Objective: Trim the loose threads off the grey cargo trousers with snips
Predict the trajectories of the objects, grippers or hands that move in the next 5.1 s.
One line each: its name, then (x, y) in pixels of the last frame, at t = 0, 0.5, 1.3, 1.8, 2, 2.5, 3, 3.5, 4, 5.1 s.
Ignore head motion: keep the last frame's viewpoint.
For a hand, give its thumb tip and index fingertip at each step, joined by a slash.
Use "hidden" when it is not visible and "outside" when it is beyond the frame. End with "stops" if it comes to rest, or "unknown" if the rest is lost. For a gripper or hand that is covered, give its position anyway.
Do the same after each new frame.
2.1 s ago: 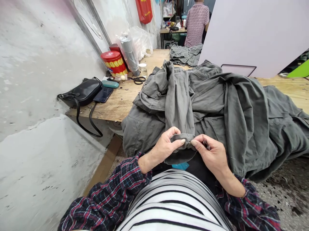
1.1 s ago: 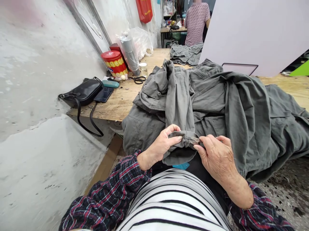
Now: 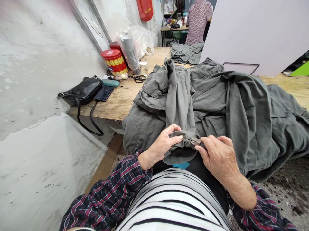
small metal thread snips: (197, 142) (197, 142) (196, 143) (202, 138) (203, 137) (197, 141) (202, 139) (197, 140) (196, 141) (195, 141)
right hand: (197, 145)/(201, 146) (197, 145)/(201, 146) (196, 145)/(201, 147) (199, 142)/(200, 140) (203, 140)/(201, 141) (197, 144)/(198, 143) (204, 142)/(203, 143) (199, 143)/(200, 145) stops

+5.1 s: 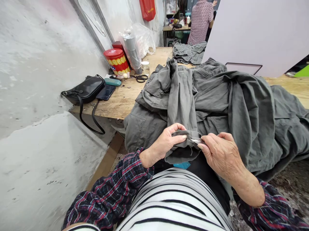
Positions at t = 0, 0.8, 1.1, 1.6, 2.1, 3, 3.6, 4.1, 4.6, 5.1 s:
small metal thread snips: (197, 141) (209, 127) (213, 129) (209, 151) (199, 176) (210, 130) (212, 137) (210, 145) (198, 157) (193, 148)
left hand: (190, 137)/(185, 134) (187, 126)/(190, 131) (187, 124)/(189, 130) (191, 126)/(192, 133) (191, 122)/(189, 128) (191, 122)/(189, 120) (193, 122)/(192, 119) (182, 130)/(179, 120) (191, 145)/(194, 150) (187, 142)/(186, 141)
right hand: (200, 143)/(202, 146) (201, 126)/(200, 132) (205, 127)/(201, 129) (197, 147)/(201, 155) (196, 169)/(200, 174) (202, 133)/(199, 132) (203, 135)/(203, 138) (200, 145)/(201, 153) (190, 153)/(189, 158) (196, 144)/(191, 156)

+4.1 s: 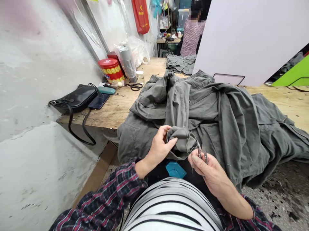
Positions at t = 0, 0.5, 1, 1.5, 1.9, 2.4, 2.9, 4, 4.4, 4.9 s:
small metal thread snips: (202, 154) (192, 167) (186, 158) (181, 151) (198, 139) (197, 151) (212, 157) (199, 141) (211, 137) (218, 144)
left hand: (175, 140)/(172, 130) (184, 155)/(187, 159) (180, 152)/(180, 151) (179, 151)/(177, 150) (180, 152)/(179, 151) (174, 147)/(172, 131) (180, 149)/(179, 135) (183, 147)/(186, 145) (175, 139)/(179, 138) (184, 135)/(182, 145)
right hand: (192, 155)/(194, 163) (183, 163)/(182, 169) (189, 153)/(185, 166) (182, 148)/(182, 161) (188, 140)/(189, 140) (188, 149)/(188, 154) (195, 166)/(196, 174) (189, 143)/(192, 150) (198, 140)/(200, 141) (204, 143)/(199, 143)

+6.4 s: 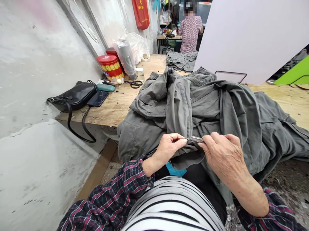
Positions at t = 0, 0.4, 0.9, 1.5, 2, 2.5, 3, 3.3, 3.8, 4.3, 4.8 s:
grey cargo trousers: (186, 109) (186, 109) (186, 109) (186, 107) (186, 108) (187, 109) (188, 109) (188, 109) (188, 109) (189, 109) (179, 106)
small metal thread snips: (198, 139) (195, 141) (202, 154) (211, 144) (204, 135) (199, 134) (203, 146) (215, 172) (199, 146) (208, 136) (164, 152)
left hand: (188, 141)/(187, 144) (188, 140)/(187, 143) (186, 139)/(184, 138) (180, 133)/(179, 133) (178, 128)/(176, 128) (185, 130)/(187, 134) (184, 128)/(186, 133) (179, 127)/(183, 128) (178, 126)/(184, 128) (190, 135)/(191, 141) (141, 115)/(143, 110)
right hand: (202, 142)/(205, 145) (201, 144)/(204, 148) (192, 148)/(199, 141) (197, 145)/(204, 139) (200, 138)/(202, 144) (194, 132)/(194, 130) (193, 141)/(192, 140) (203, 181)/(209, 188) (198, 147)/(202, 148) (204, 141)/(200, 135) (162, 150)/(160, 154)

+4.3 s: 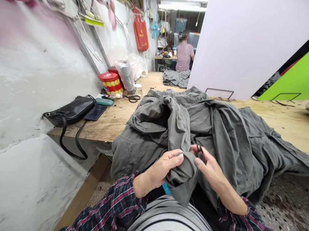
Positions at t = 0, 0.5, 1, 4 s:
grey cargo trousers: (182, 127) (173, 125) (165, 121) (184, 126)
small metal thread snips: (200, 153) (158, 171) (151, 177) (254, 168)
left hand: (183, 153)/(185, 158) (137, 132)/(140, 128) (124, 140)/(122, 133) (161, 111)/(161, 105)
right hand: (197, 158)/(194, 151) (157, 169)/(155, 173) (150, 173)/(141, 176) (245, 161)/(244, 156)

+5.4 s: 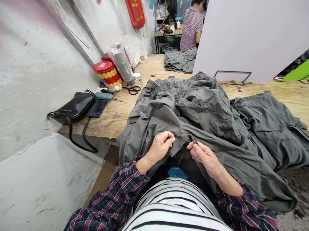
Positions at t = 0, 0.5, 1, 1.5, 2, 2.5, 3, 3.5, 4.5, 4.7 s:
grey cargo trousers: (186, 122) (185, 120) (181, 126) (179, 126) (188, 128) (190, 129) (192, 129) (189, 127) stops
small metal thread snips: (195, 142) (223, 140) (213, 195) (258, 166) (280, 195) (238, 163) (239, 166) (226, 159) (246, 154) (261, 147)
left hand: (174, 138)/(174, 141) (173, 147)/(171, 145) (126, 119)/(126, 108) (213, 157)/(212, 153) (212, 144)/(207, 141) (225, 153)/(223, 154) (214, 157)/(212, 162) (214, 158)/(218, 160) (222, 159)/(223, 156) (216, 156)/(217, 156)
right hand: (194, 144)/(189, 150) (209, 139)/(212, 135) (210, 201)/(210, 203) (249, 162)/(244, 162) (269, 191)/(260, 190) (232, 163)/(235, 157) (237, 167)/(229, 158) (226, 158)/(220, 154) (235, 153)/(233, 160) (249, 145)/(246, 151)

